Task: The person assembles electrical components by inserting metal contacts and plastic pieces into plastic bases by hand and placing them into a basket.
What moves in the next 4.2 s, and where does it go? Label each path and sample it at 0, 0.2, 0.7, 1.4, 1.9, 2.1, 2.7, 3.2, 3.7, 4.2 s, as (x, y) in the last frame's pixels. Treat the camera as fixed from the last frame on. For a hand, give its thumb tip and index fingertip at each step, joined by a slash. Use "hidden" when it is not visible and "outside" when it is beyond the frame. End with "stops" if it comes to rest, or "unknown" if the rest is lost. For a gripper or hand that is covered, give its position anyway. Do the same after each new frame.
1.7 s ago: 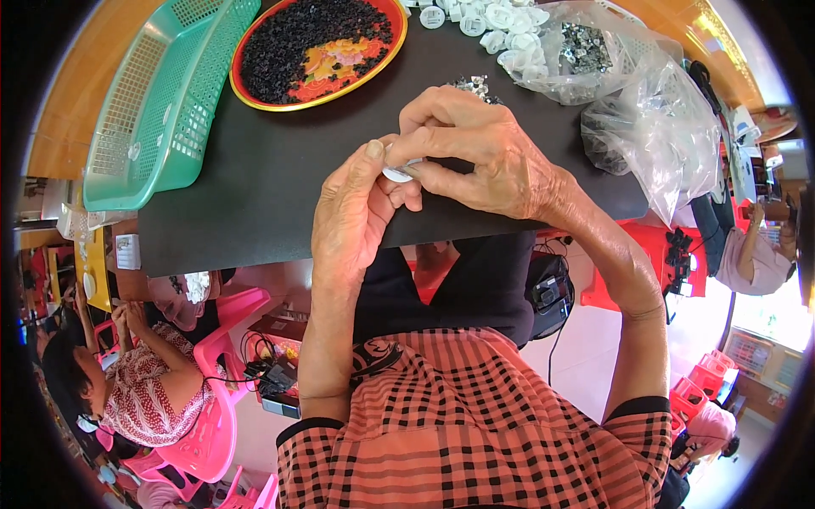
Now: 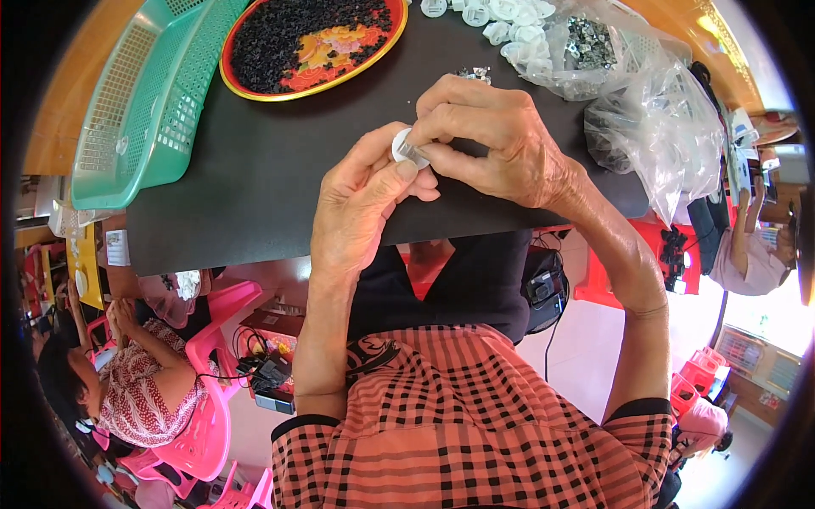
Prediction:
left hand: (406, 162)/(412, 127) (407, 162)/(415, 128) (408, 160)/(419, 129) (410, 156)/(423, 131) (414, 152)/(430, 135) (416, 152)/(432, 135) (406, 152)/(425, 132) (397, 149)/(415, 131) (388, 146)/(413, 133) (385, 152)/(409, 133)
right hand: (434, 149)/(420, 138) (430, 148)/(424, 139) (431, 157)/(432, 142) (441, 152)/(428, 144) (444, 148)/(435, 147) (439, 155)/(437, 151) (437, 168)/(425, 134) (440, 154)/(420, 138) (436, 143)/(415, 129) (423, 132)/(410, 125)

